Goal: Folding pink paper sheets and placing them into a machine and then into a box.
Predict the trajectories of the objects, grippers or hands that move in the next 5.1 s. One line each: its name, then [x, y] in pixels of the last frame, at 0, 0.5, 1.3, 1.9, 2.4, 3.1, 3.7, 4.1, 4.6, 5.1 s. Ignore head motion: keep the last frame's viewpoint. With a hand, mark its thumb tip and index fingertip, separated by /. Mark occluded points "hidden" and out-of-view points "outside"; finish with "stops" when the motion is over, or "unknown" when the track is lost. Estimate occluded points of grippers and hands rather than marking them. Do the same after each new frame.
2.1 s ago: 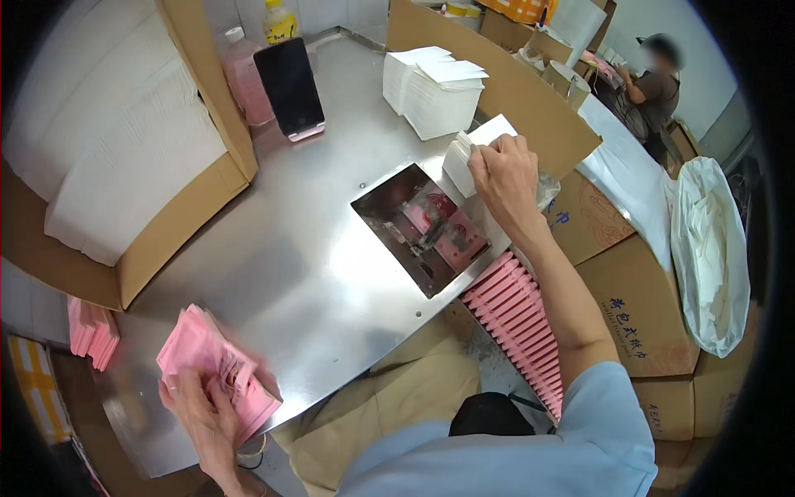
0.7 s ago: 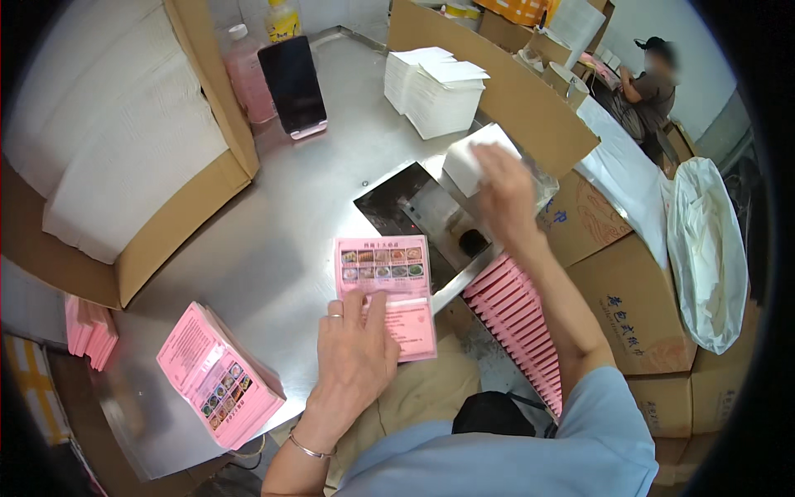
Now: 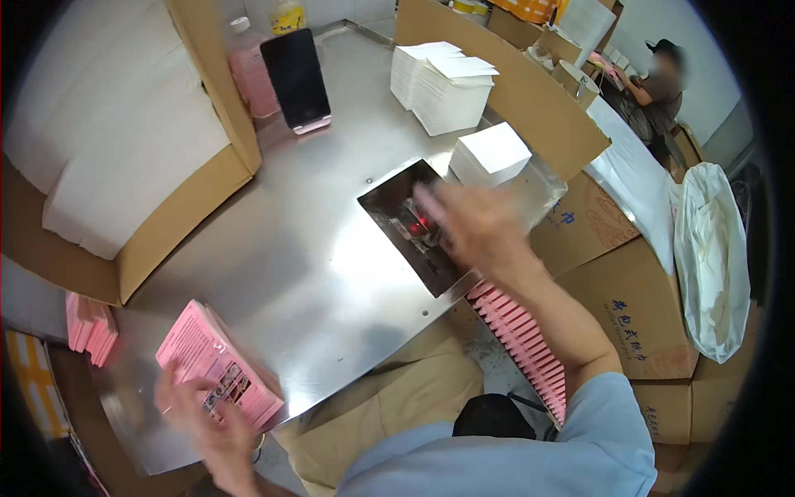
pink printed paper sleeve: [429, 205] [464, 237] hidden hidden hidden hidden hidden hidden hidden hidden
pink printed paper sleeve: [216, 365] [387, 287] [363, 290] [399, 294] [399, 293] [366, 257] [459, 221] hidden hidden hidden
pink printed paper sleeve: hidden [214, 373] [214, 373] [214, 373] [214, 373] [214, 373] [207, 360] [378, 296] [363, 283] [400, 297]
folded white tissue bunch: hidden hidden hidden hidden hidden hidden [489, 141] [388, 268] [356, 294] hidden
left hand: [233, 397]/[228, 383] [379, 326]/[381, 298] [390, 317]/[356, 287] [390, 333]/[387, 293] [388, 334]/[386, 294] [389, 330]/[374, 263] [213, 396]/[205, 379] [387, 335]/[373, 301] [386, 316]/[358, 279] [393, 339]/[387, 297]
right hand: [450, 212]/[454, 207] [486, 178]/[481, 151] [476, 168]/[484, 167] [488, 160]/[484, 143] [476, 157]/[478, 161] [377, 279]/[365, 264] [470, 166]/[481, 163] [418, 291]/[399, 269] [458, 191]/[465, 171] [465, 209]/[455, 182]

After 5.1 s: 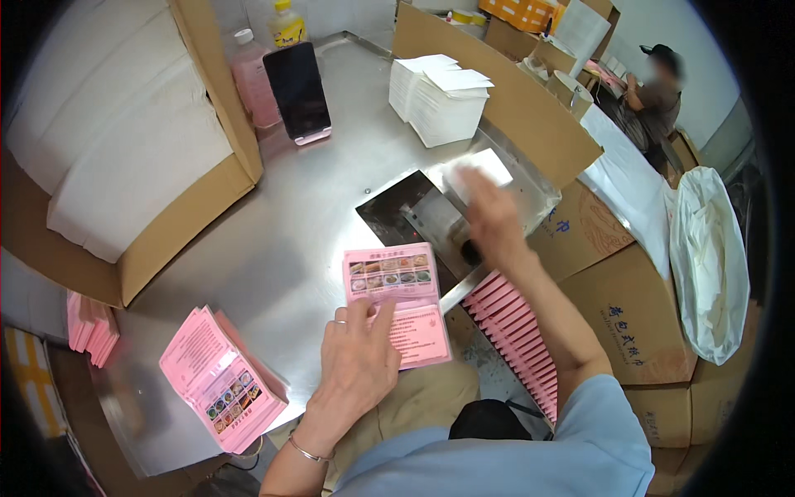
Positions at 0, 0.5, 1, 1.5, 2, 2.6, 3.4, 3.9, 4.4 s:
pink printed paper sleeve: [396, 304] [388, 220] [364, 239] [412, 235] [459, 243] hidden hidden hidden hidden
pink printed paper sleeve: [220, 379] [220, 379] [220, 379] [223, 372] [352, 299] [367, 290] [370, 296] [358, 242] [446, 229]
folded white tissue bunch: hidden hidden hidden hidden [481, 163] [374, 317] [372, 310] hidden hidden
left hand: [390, 345]/[384, 304] [382, 351]/[383, 309] [388, 332]/[393, 311] [215, 394]/[199, 384] [344, 329]/[346, 315] [377, 349]/[355, 291] [385, 326]/[357, 298] [386, 325]/[376, 270] [233, 364]/[200, 338]
right hand: [459, 220]/[450, 194] [392, 245]/[376, 215] [367, 253]/[367, 242] [428, 245]/[428, 241] [470, 182]/[477, 180] [384, 332]/[371, 312] [477, 183]/[475, 172] [375, 268]/[364, 251] [458, 202]/[465, 192]

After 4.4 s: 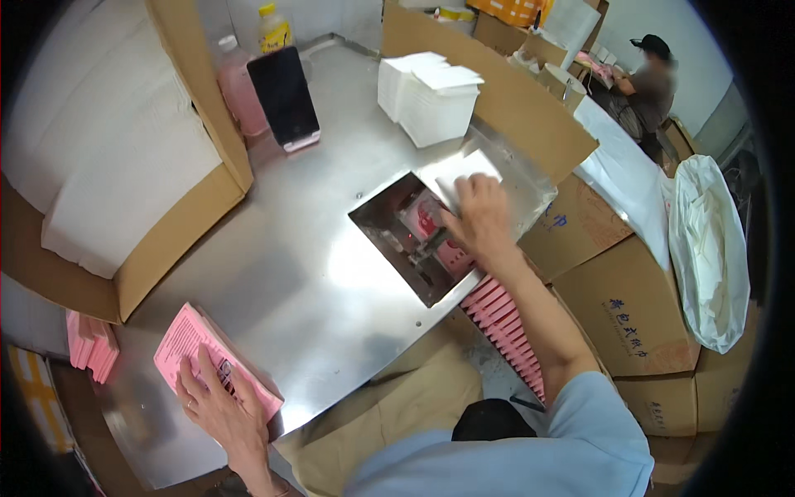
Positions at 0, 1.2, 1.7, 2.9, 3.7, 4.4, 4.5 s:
pink printed paper sleeve: [211, 367] [216, 363] [208, 357] [343, 309] [328, 314] stops
tall white tissue stack: [442, 106] [442, 106] [442, 106] [442, 106] [442, 106] [473, 171] [481, 182]
tall white tissue stack: [402, 81] [402, 81] [402, 81] [402, 81] [402, 81] [443, 133] [451, 134]
folded white tissue bunch: hidden [438, 91] [437, 89] [495, 174] [325, 322] hidden hidden
left hand: [231, 377]/[197, 353] [216, 379]/[209, 379] [211, 374]/[205, 373] [356, 335]/[349, 330] [359, 349]/[329, 316] [364, 348]/[310, 318] [368, 349]/[313, 318]
right hand: [448, 203]/[454, 193] [438, 98]/[449, 102] [443, 98]/[452, 96] [484, 174]/[486, 162] [411, 125]/[404, 113] [465, 133]/[471, 121] [467, 144]/[474, 135]

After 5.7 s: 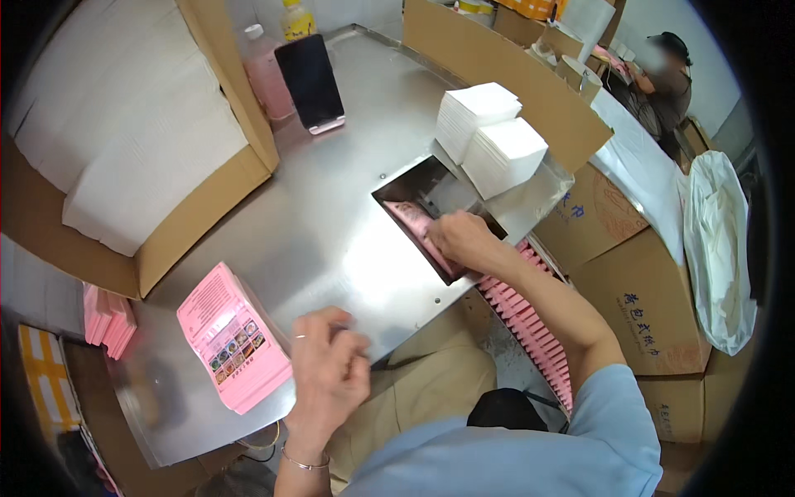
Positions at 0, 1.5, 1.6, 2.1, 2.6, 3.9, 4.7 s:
pink printed paper sleeve: [227, 334] [367, 295] [374, 297] [366, 255] [390, 281] [462, 216] hidden
pink printed paper sleeve: hidden [235, 336] [235, 336] [235, 336] [235, 336] [229, 314] [394, 295]
folded white tissue bunch: hidden hidden hidden hidden hidden [504, 138] [404, 247]
left hand: [342, 352]/[348, 334] [363, 316]/[356, 307] [375, 317]/[367, 307] [401, 309]/[370, 260] [418, 318]/[383, 279] [239, 343]/[235, 330] [395, 333]/[380, 294]
right hand: [435, 228]/[434, 230] [511, 148]/[511, 141] [519, 150]/[515, 132] [385, 288]/[375, 278] [497, 158]/[501, 165] [492, 164]/[500, 161] [430, 279]/[414, 254]

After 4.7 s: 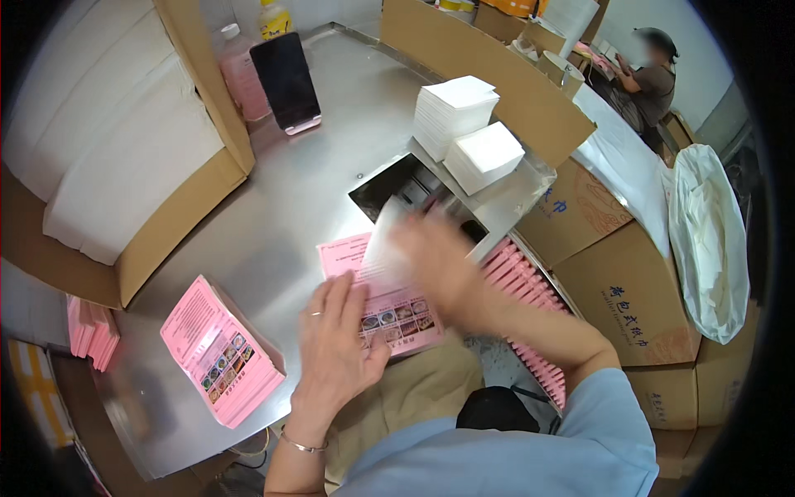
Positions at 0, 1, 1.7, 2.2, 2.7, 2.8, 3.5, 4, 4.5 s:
pink printed paper sleeve: [379, 296] [388, 286] [412, 226] [450, 225] hidden hidden hidden hidden hidden
pink printed paper sleeve: [217, 349] [217, 349] [217, 349] [381, 291] [355, 265] [369, 291] [376, 293] [382, 236] [454, 227]
left hand: [381, 334]/[365, 295] [386, 318]/[365, 286] [259, 372]/[251, 351] [368, 327]/[369, 302] [359, 315]/[316, 270] [363, 314]/[331, 273] [372, 334]/[347, 303] [359, 337]/[349, 279] [213, 368]/[207, 352]
right hand: [416, 278]/[399, 253] [482, 180]/[477, 154] [431, 217]/[439, 213] [479, 172]/[476, 147] [332, 301]/[334, 285] [420, 209]/[431, 190] [477, 180]/[473, 155] [387, 238]/[377, 220] [475, 168]/[484, 169]

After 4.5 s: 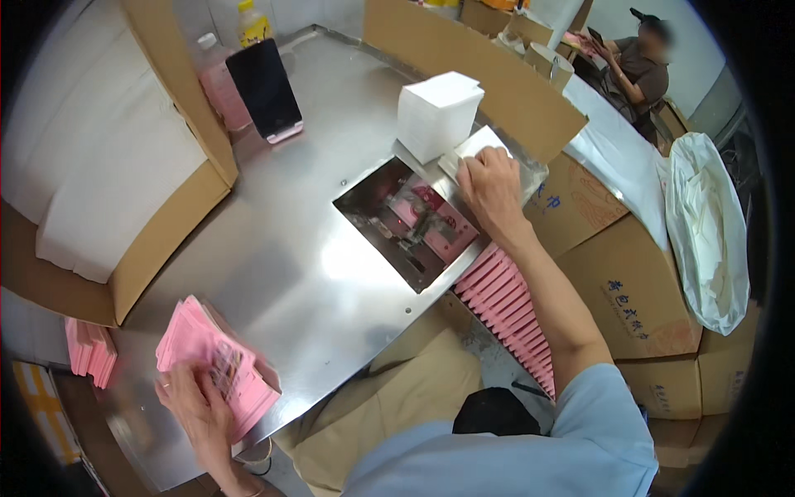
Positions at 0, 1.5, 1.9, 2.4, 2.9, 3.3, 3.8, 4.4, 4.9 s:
pink printed paper sleeve: [211, 360] [349, 297] [359, 300] [352, 298] [424, 221] [424, 221] hidden hidden hidden
pink printed paper sleeve: hidden [212, 368] [212, 368] [212, 368] [212, 368] [212, 368] [201, 346] [342, 291] [338, 291]
tall white tissue stack: [472, 154] [472, 154] [472, 154] [472, 154] [472, 154] [505, 115] hidden hidden hidden
folded white tissue bunch: hidden hidden hidden hidden hidden hidden [429, 87] [355, 306] [338, 295]
left hand: [208, 383]/[201, 367] [371, 325]/[331, 297] [373, 317]/[337, 296] [359, 335]/[329, 276] [229, 379]/[207, 357] [193, 361]/[167, 338] [191, 356]/[189, 355] [371, 342]/[347, 298] [369, 322]/[334, 286]
right hand: [459, 164]/[469, 165] [467, 168]/[472, 173] [470, 170]/[473, 170] [365, 324]/[345, 312] [440, 203]/[445, 194] [501, 143]/[501, 127] [429, 104]/[431, 99] [392, 283]/[369, 266] [413, 135]/[413, 115]

